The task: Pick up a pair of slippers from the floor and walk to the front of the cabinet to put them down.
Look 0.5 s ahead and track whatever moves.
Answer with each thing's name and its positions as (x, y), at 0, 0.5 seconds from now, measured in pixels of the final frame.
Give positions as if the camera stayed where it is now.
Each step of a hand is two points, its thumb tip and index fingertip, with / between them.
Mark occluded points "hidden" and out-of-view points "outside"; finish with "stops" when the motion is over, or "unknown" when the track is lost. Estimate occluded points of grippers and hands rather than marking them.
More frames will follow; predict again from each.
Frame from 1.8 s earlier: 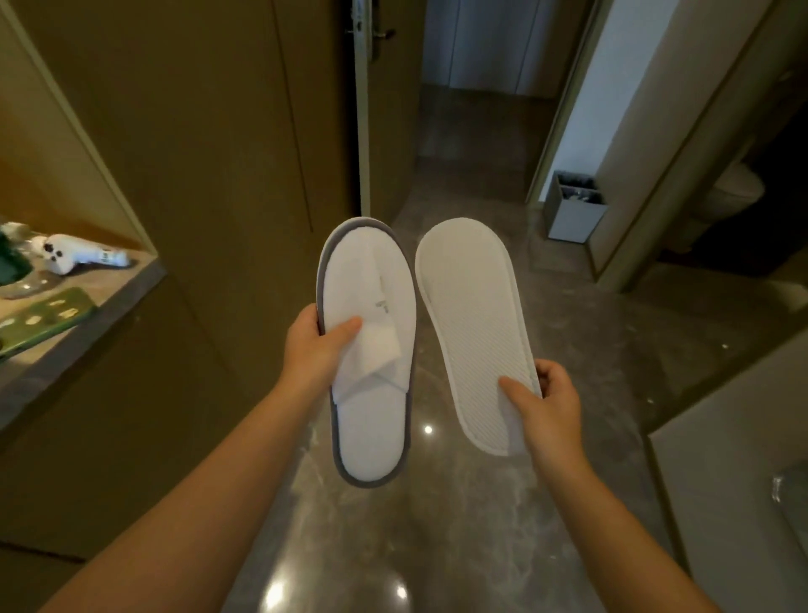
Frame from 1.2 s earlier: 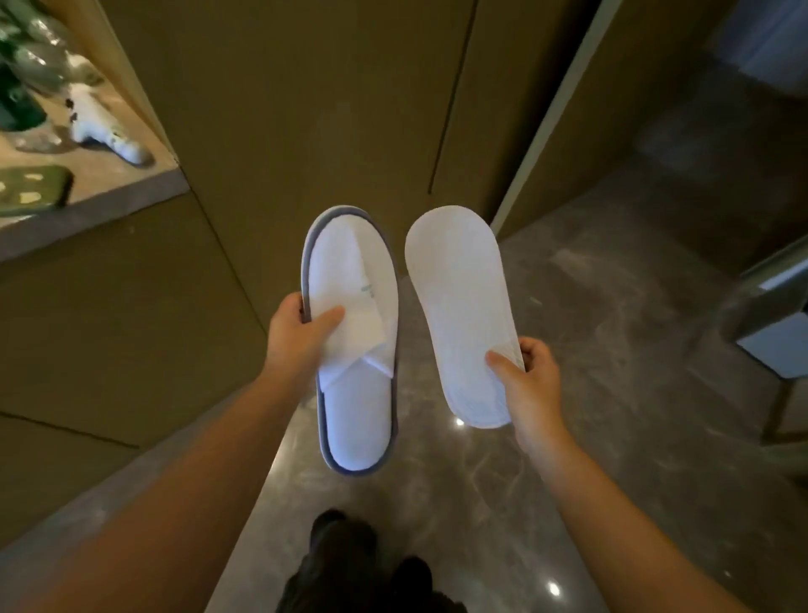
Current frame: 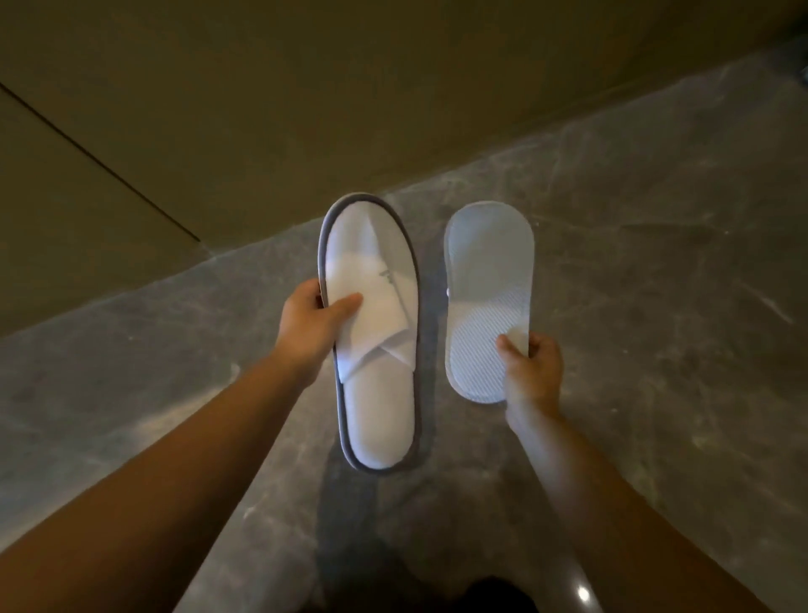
white slipper with grey trim: (489, 301) (509, 277)
left hand: (360, 294)/(356, 287) (342, 287)/(333, 281)
right hand: (497, 335)/(507, 334) (390, 309)/(398, 299)

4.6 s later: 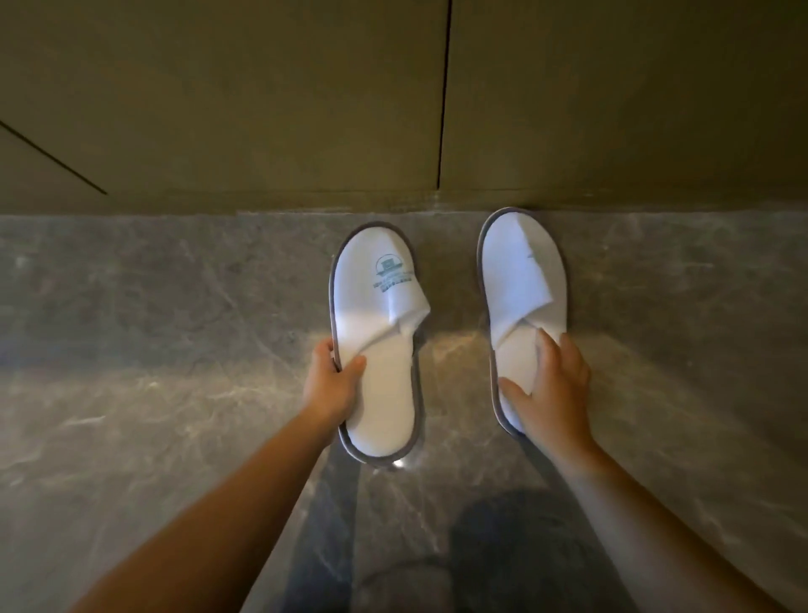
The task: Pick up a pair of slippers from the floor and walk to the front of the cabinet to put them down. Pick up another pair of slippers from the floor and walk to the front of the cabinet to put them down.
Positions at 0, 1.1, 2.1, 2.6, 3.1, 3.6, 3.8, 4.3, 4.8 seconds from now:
white slipper with grey trim: (524, 319) (506, 315) (496, 316) hidden hidden hidden hidden hidden hidden
white slipper with grey trim: (377, 341) (378, 313) (378, 317) (300, 322) (300, 322) hidden hidden hidden hidden
left hand: (363, 354)/(346, 342) (415, 382)/(359, 308) (398, 390)/(356, 319) unknown
right hand: (497, 376)/(534, 330) (463, 396)/(515, 334) (456, 381)/(507, 327) unknown

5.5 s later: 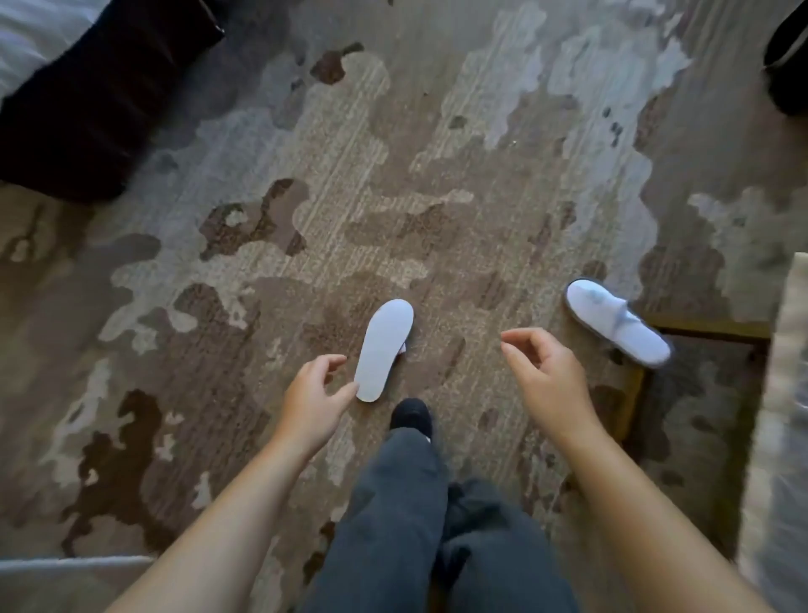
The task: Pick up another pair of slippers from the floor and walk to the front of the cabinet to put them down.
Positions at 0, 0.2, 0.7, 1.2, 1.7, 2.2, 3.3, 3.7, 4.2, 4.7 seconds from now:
white slipper with grey trim: (384, 349) (384, 349) (385, 347) (479, 309) (516, 314) (510, 275) hidden hidden hidden hidden
white slipper with grey trim: (617, 322) (617, 322) (617, 322) (617, 322) (611, 325) (587, 284) hidden hidden hidden hidden
left hand: (357, 381)/(348, 358) (388, 347)/(372, 325) (403, 348)/(375, 320) (500, 307)/(476, 279) (535, 312)/(519, 282) (531, 270)/(497, 238) unknown
right hand: (501, 342)/(491, 330) (468, 312)/(464, 309) (447, 335)/(447, 327) (551, 315)/(565, 310) (603, 315)/(604, 320) (587, 275)/(593, 284) unknown

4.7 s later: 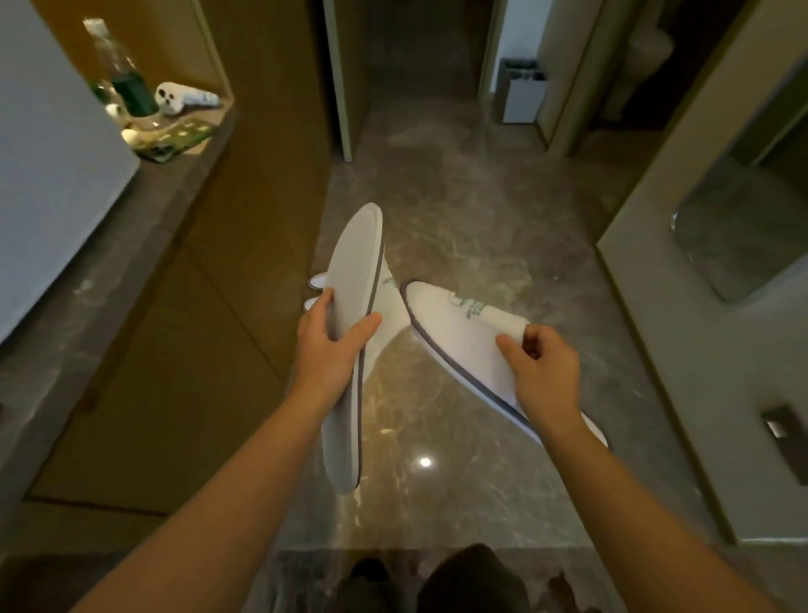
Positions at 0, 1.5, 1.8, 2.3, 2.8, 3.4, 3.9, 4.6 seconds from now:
white slipper with grey trim: (352, 345) (355, 77) (347, 100) (349, 189) (349, 231) (357, 224) (358, 231) (354, 244)
white slipper with grey trim: (497, 358) (403, 70) (371, 98) (363, 179) (364, 216) stops
left hand: (372, 310)/(331, 282) (361, 62)/(335, 68) (347, 80)/(324, 107) (346, 176)/(330, 194) (347, 220)/(332, 229) (356, 217)/(350, 215) (354, 228)/(350, 228) (362, 258)/(345, 261)
right hand: (501, 332)/(519, 352) (393, 55)/(401, 50) (369, 84)/(371, 83) (358, 170)/(362, 166) (362, 210)/(364, 207) (349, 212)/(345, 224) (349, 226)/(347, 227) (349, 241)/(343, 231)

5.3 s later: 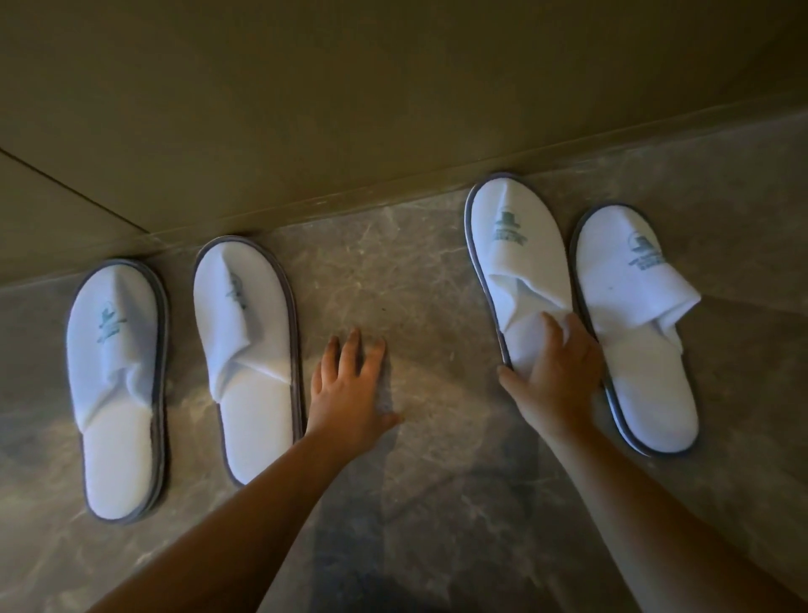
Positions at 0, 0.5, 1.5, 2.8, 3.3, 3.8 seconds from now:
white slipper with grey trim: (636, 329) (633, 318) (384, 337) (388, 324) (381, 327) (380, 326)
left hand: (406, 407)/(379, 330) (408, 410)/(379, 327) (387, 385)/(360, 363) (436, 441)/(443, 364) (431, 447)/(436, 367) (433, 446)/(431, 357)
right hand: (495, 368)/(541, 315) (601, 413)/(683, 377) (465, 398)/(503, 349) (489, 394)/(536, 329) (489, 395)/(534, 331) (495, 394)/(535, 329)

